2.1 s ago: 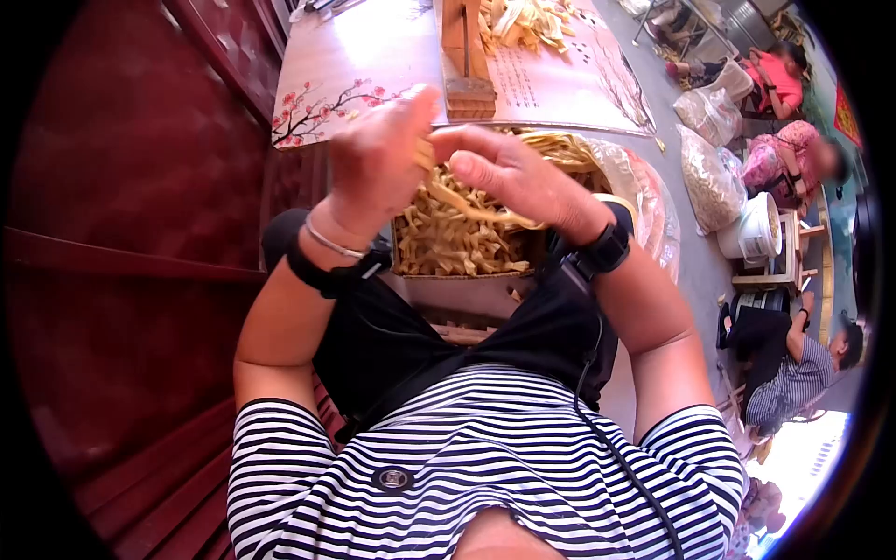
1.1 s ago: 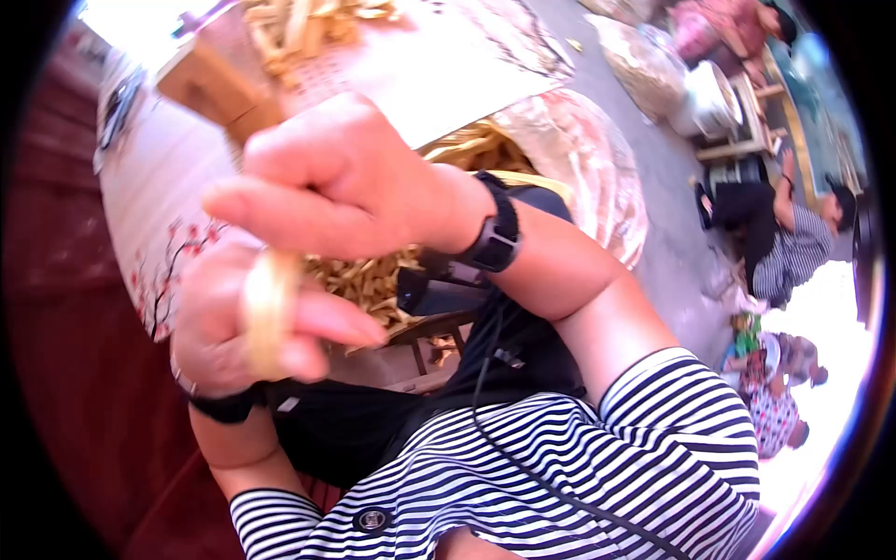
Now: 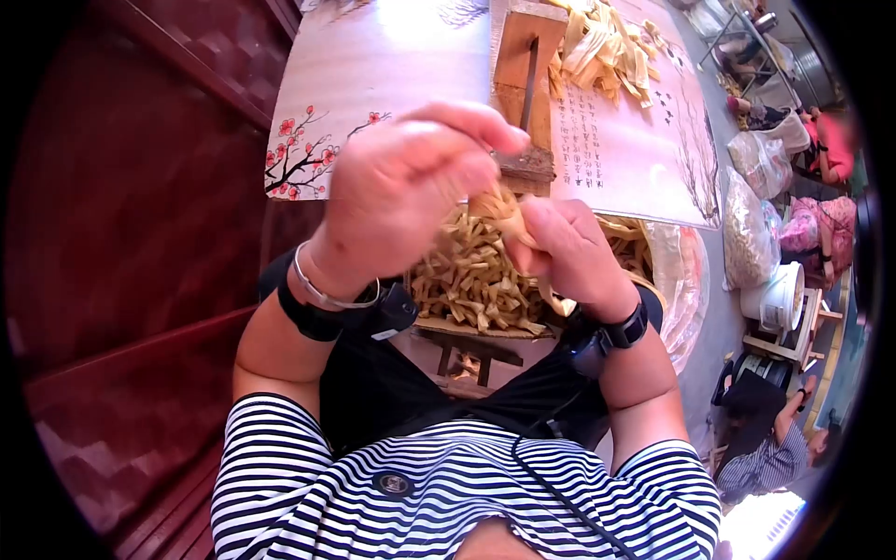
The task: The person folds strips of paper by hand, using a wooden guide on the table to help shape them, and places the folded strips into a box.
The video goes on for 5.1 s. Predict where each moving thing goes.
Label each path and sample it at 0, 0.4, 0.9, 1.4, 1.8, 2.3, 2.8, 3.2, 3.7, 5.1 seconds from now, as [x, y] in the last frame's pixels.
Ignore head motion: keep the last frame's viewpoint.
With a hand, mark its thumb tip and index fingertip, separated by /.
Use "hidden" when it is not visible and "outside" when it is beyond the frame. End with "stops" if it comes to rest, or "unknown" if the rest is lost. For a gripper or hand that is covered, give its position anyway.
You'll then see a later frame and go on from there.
pale yellow strip: [498, 210] [468, 167] [501, 120] [540, 293] [524, 236] [499, 191] [498, 179] [514, 149] [572, 83] [523, 238]
bunch of knotted yellow strips: hidden hidden hidden hidden hidden hidden [408, 153] [446, 128] [405, 107] [489, 266]
left hand: [490, 169]/[491, 168] [496, 205]/[500, 186] [484, 111]/[476, 112] [554, 287]/[525, 307] [525, 240]/[526, 215] [490, 200]/[496, 188] [479, 158]/[488, 151] [490, 133]/[490, 129] [465, 88]/[448, 125] [517, 242]/[543, 215]
right hand: [530, 197]/[519, 247] [522, 195]/[521, 240] [559, 120]/[576, 129] [545, 244]/[563, 236] [503, 213]/[498, 230] [505, 206]/[510, 200] [551, 187]/[539, 248] [558, 152]/[559, 165] [592, 101]/[607, 112] [515, 214]/[507, 228]

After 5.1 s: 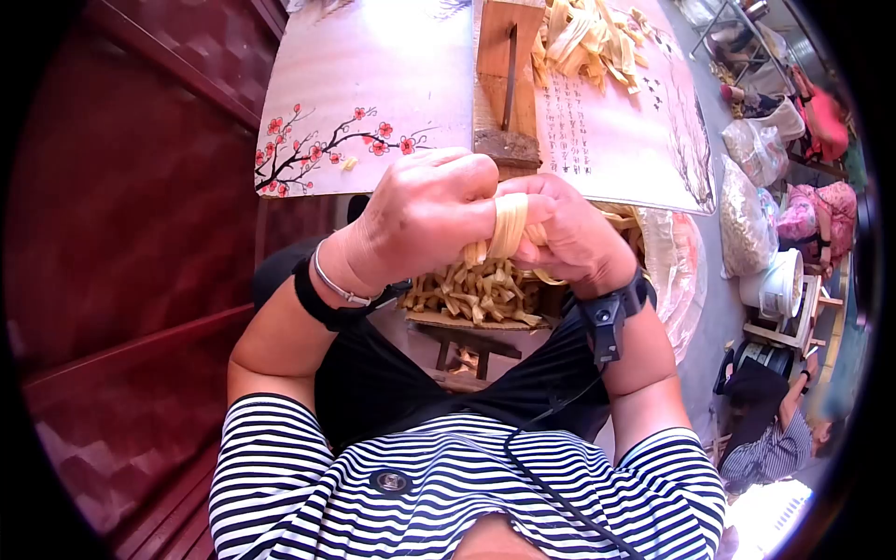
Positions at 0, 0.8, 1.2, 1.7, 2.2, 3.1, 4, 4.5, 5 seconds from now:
pale yellow strip: [508, 224] [488, 206] [480, 226] [556, 110] hidden hidden hidden hidden hidden
bunch of knotted yellow strips: [475, 253] [393, 183] [430, 168] [423, 98] [454, 181] [484, 223] [400, 209] [446, 197] [486, 339]
long pale yellow strip: hidden hidden hidden hidden hidden [548, 176] [588, 214] [507, 184] [585, 267]
left hand: [502, 229]/[527, 200] [461, 166]/[463, 179] [489, 191]/[492, 179] [462, 96]/[454, 101] [521, 176]/[505, 189] [451, 141]/[512, 143] [464, 186]/[483, 180] [500, 165]/[506, 173] [559, 345]/[571, 336]
right hand: [499, 200]/[492, 215] [514, 194]/[511, 252] [510, 188]/[508, 231] [562, 106]/[578, 120] outside [226, 509]/[242, 471] [632, 221]/[628, 194] [518, 197]/[534, 189] [588, 150]/[589, 172]

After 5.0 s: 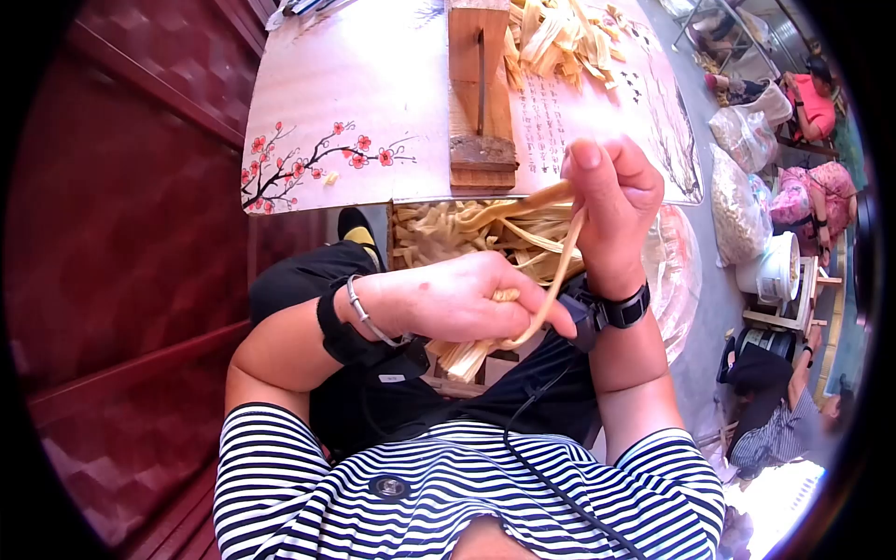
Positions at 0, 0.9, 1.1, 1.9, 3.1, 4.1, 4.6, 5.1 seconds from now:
bunch of knotted yellow strips: [469, 343] [445, 228] [435, 218] [390, 175] [454, 267] [404, 202] [417, 120] [425, 219]
long pale yellow strip: [563, 266] [459, 208] [472, 192] [476, 156] [486, 226] [459, 177] [473, 118] [483, 246]
left hand: [542, 346]/[556, 336] [452, 211]/[463, 195] [455, 209]/[463, 200] [437, 145]/[443, 144] [477, 236]/[492, 206] [442, 176]/[451, 175] [442, 111]/[439, 110] [466, 182]/[474, 196]
right hand: [558, 148]/[561, 170] [471, 216]/[469, 206] [474, 204]/[471, 220] [521, 152]/[525, 162] [475, 207]/[477, 234] [486, 184]/[477, 228] [508, 117]/[523, 124] [485, 213]/[505, 212]

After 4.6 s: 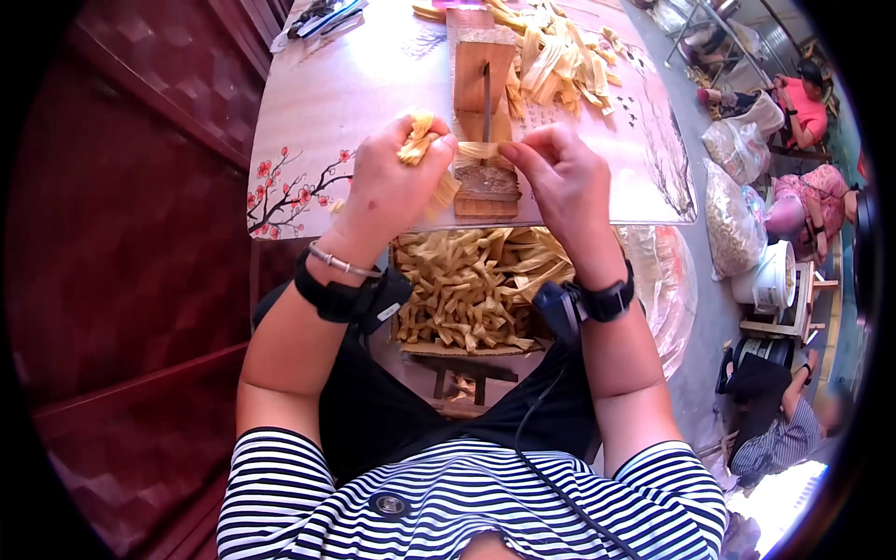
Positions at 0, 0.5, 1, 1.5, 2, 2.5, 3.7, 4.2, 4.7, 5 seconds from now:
bunch of knotted yellow strips: [423, 151] [434, 250] [453, 301] [444, 267] [361, 236] [405, 214] [449, 256] [451, 297] [469, 272] [389, 243]
long pale yellow strip: [477, 150] [489, 276] [475, 267] [471, 235] [463, 238] [481, 204] [469, 257] [485, 257] [481, 232] [477, 243]
left hand: [448, 143]/[444, 141] [473, 215]/[480, 228] [490, 284]/[516, 250] [479, 238]/[491, 217] [410, 201]/[425, 197] [451, 197]/[449, 193] [496, 280]/[527, 278] [481, 263]/[487, 231] [470, 248]/[471, 235] [425, 207]/[436, 216]
right hand: [510, 148]/[524, 154] [491, 245]/[510, 243] [491, 247]/[499, 272] [503, 233]/[497, 228] [505, 229]/[497, 280] [509, 200]/[514, 208] [513, 224]/[526, 228] [489, 237]/[479, 241] [476, 244]/[482, 238] [516, 230]/[505, 272]

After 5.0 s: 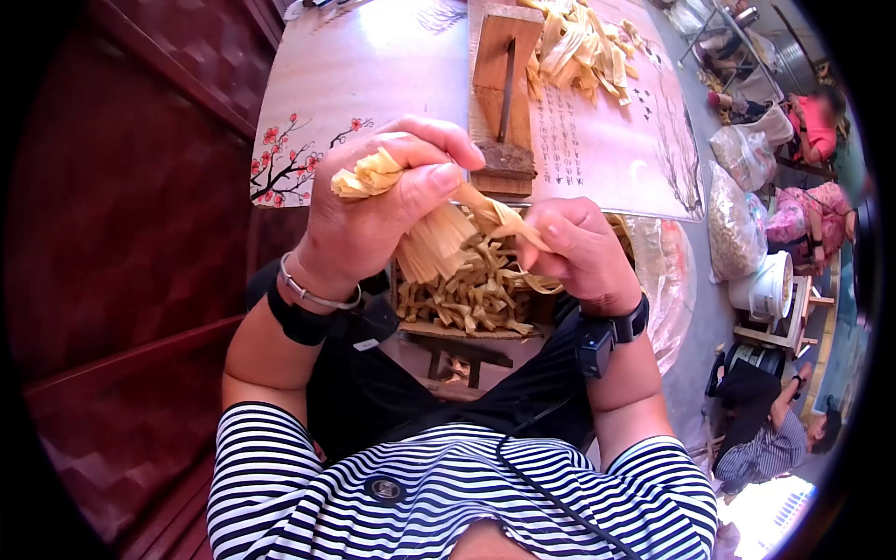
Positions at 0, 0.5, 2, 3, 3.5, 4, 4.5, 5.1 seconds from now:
bunch of knotted yellow strips: [406, 210] [447, 216] hidden hidden hidden hidden hidden hidden
long pale yellow strip: hidden hidden [613, 191] [504, 226] [482, 194] [469, 203] [490, 180] [500, 155]
left hand: [447, 175]/[456, 186] [485, 205]/[488, 188] [470, 290]/[495, 271] [504, 269]/[527, 223] [501, 210]/[496, 178] [448, 164]/[456, 172] [461, 151]/[459, 149] [468, 146]/[482, 136]
right hand: [535, 207]/[520, 250] [519, 206]/[513, 228] [809, 157]/[816, 146] [497, 200]/[489, 213] [518, 190]/[507, 181] [506, 195]/[501, 250] [530, 169]/[528, 185] [517, 185]/[526, 186]

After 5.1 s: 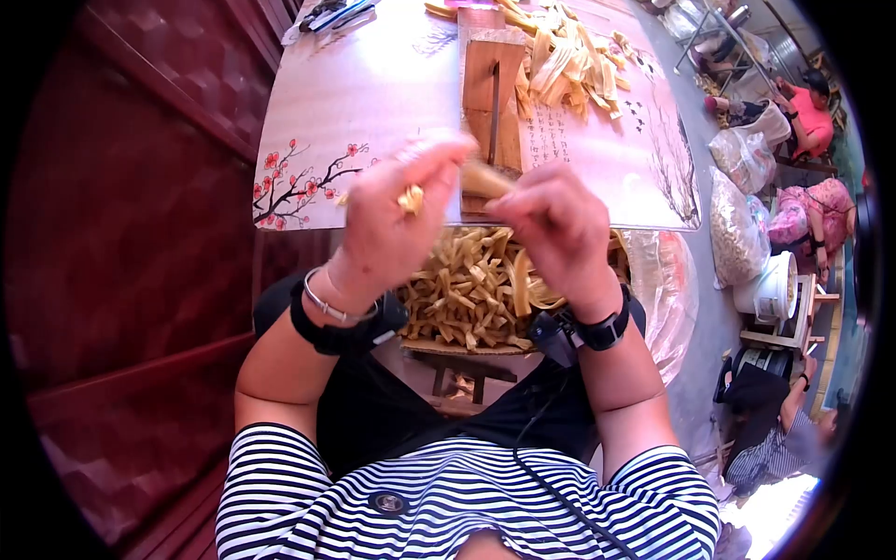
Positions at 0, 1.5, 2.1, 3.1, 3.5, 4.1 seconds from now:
long pale yellow strip: [486, 179] [466, 227] [489, 162] [489, 229] [467, 215] [453, 235]
left hand: [454, 172]/[469, 161] [433, 200]/[442, 196] [463, 153]/[461, 149] [502, 275]/[529, 214] [482, 234]/[479, 203] [407, 192]/[422, 205]
right hand: [504, 207]/[512, 208] [502, 216]/[494, 272] [526, 165]/[533, 175] [496, 225]/[488, 249] [492, 209]/[485, 210] [499, 230]/[485, 281]

